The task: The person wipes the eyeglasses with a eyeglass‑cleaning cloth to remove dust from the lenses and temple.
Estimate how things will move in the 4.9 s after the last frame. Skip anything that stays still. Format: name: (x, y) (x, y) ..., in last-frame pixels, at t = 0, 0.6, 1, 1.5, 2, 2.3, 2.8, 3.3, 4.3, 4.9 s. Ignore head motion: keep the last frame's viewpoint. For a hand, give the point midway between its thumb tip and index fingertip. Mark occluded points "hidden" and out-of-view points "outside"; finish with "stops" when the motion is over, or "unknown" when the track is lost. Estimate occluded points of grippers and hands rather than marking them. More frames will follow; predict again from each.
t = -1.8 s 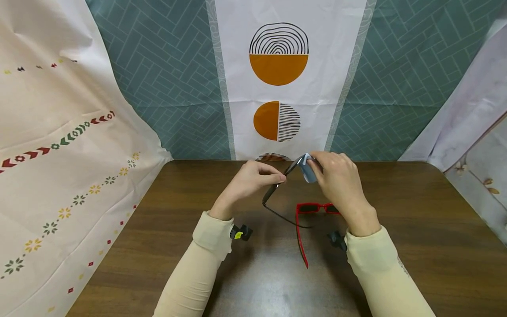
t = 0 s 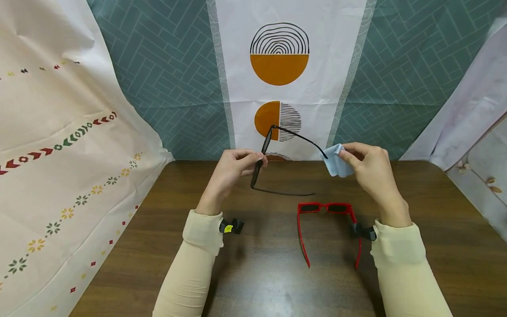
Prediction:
black sunglasses: (261, 157) (284, 178) (286, 177) (282, 174) (275, 166) (276, 168) (276, 169) (272, 168) (264, 160) (270, 165)
light blue cleaning cloth: (337, 161) (318, 170) (312, 169) (312, 166) (321, 166) (323, 165) (326, 167) (330, 165) (339, 162) (314, 179)
left hand: (262, 158) (285, 182) (287, 181) (284, 175) (275, 169) (275, 171) (275, 171) (270, 170) (264, 162) (270, 167)
right hand: (336, 152) (316, 160) (310, 160) (312, 159) (321, 156) (322, 156) (324, 158) (330, 159) (340, 154) (314, 172)

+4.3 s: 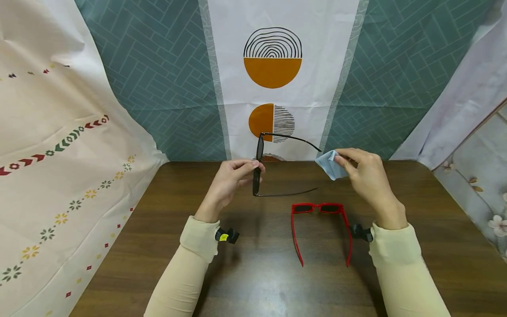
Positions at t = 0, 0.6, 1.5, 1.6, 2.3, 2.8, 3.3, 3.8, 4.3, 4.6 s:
black sunglasses: (258, 164) (264, 169) (271, 173) (271, 172) (266, 167) (266, 167) (264, 165) (266, 167) (259, 163) (252, 160)
light blue cleaning cloth: (331, 165) (307, 182) (281, 202) (278, 205) (278, 194) (275, 200) (271, 199) (271, 198) (276, 193) (287, 187)
left hand: (258, 166) (264, 170) (270, 174) (270, 174) (266, 168) (266, 168) (264, 166) (266, 168) (259, 165) (252, 161)
right hand: (332, 157) (307, 175) (280, 197) (277, 199) (278, 203) (275, 202) (269, 201) (270, 200) (275, 196) (286, 190)

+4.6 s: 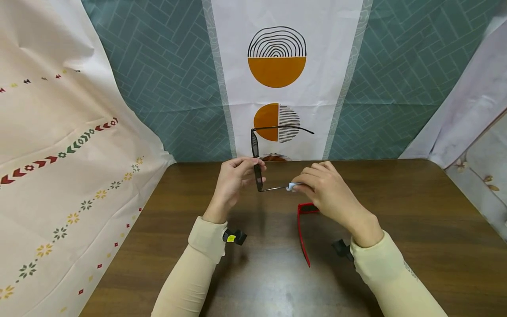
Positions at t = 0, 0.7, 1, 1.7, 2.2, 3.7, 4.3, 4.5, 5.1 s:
black sunglasses: (257, 160) (255, 159) (260, 161) (267, 164) (265, 164) (251, 157) (254, 160) stops
light blue cleaning cloth: (292, 187) (312, 178) (310, 180) (279, 195) (275, 196) (301, 177) (306, 178) (304, 181) (291, 188)
left hand: (257, 161) (254, 159) (259, 161) (268, 165) (266, 165) (250, 157) (253, 159) stops
right hand: (291, 189) (312, 179) (311, 181) (279, 196) (275, 196) (303, 178) (304, 177) (304, 180) (292, 188)

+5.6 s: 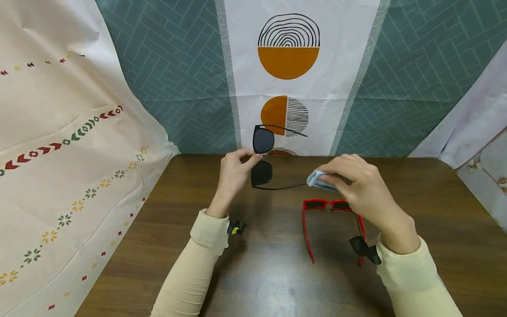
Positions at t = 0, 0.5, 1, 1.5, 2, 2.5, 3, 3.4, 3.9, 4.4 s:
black sunglasses: (261, 157) (279, 169) (288, 176) (292, 180) (293, 181) (295, 180) (295, 180) (295, 182) (293, 181) (290, 178)
light blue cleaning cloth: (319, 180) (312, 172) (313, 167) (318, 168) (315, 170) (318, 169) (313, 157) (305, 158) (299, 163) (296, 166)
left hand: (259, 157) (277, 169) (285, 177) (290, 182) (291, 182) (292, 180) (293, 181) (293, 183) (291, 180) (288, 177)
right hand: (314, 177) (311, 168) (312, 163) (318, 159) (315, 161) (318, 159) (316, 159) (302, 163) (297, 169) (295, 174)

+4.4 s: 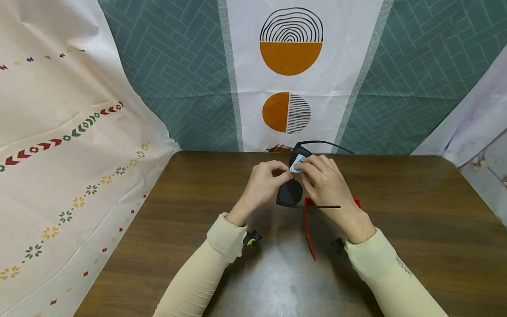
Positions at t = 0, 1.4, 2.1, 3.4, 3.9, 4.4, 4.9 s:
light blue cleaning cloth: (298, 164) (306, 157) (313, 163) (314, 163) (305, 176) (306, 165) (308, 169)
right hand: (296, 171) (304, 162) (313, 168) (311, 164) (301, 168) (308, 166) (308, 169)

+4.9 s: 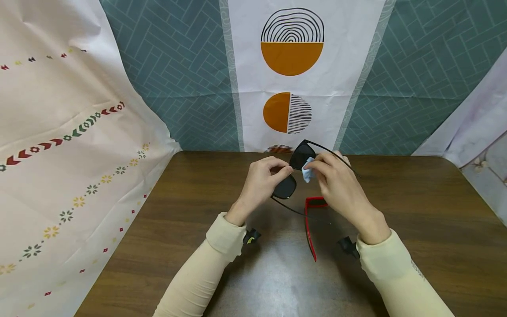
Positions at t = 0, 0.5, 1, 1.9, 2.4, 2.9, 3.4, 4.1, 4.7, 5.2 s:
black sunglasses: (292, 170) (289, 170) (289, 170) (289, 167) (284, 159) stops
light blue cleaning cloth: (308, 170) (311, 167) (309, 168) (307, 170) (306, 180) (292, 189) (304, 185) (313, 174) (304, 179) (297, 176)
left hand: (290, 169) (287, 169) (287, 168) (286, 166) (281, 158) (283, 158) (282, 167) (279, 161) stops
right hand: (309, 170) (313, 165) (310, 168) (309, 170) (303, 173) (291, 180) (299, 174) (316, 167) (296, 173) (293, 173)

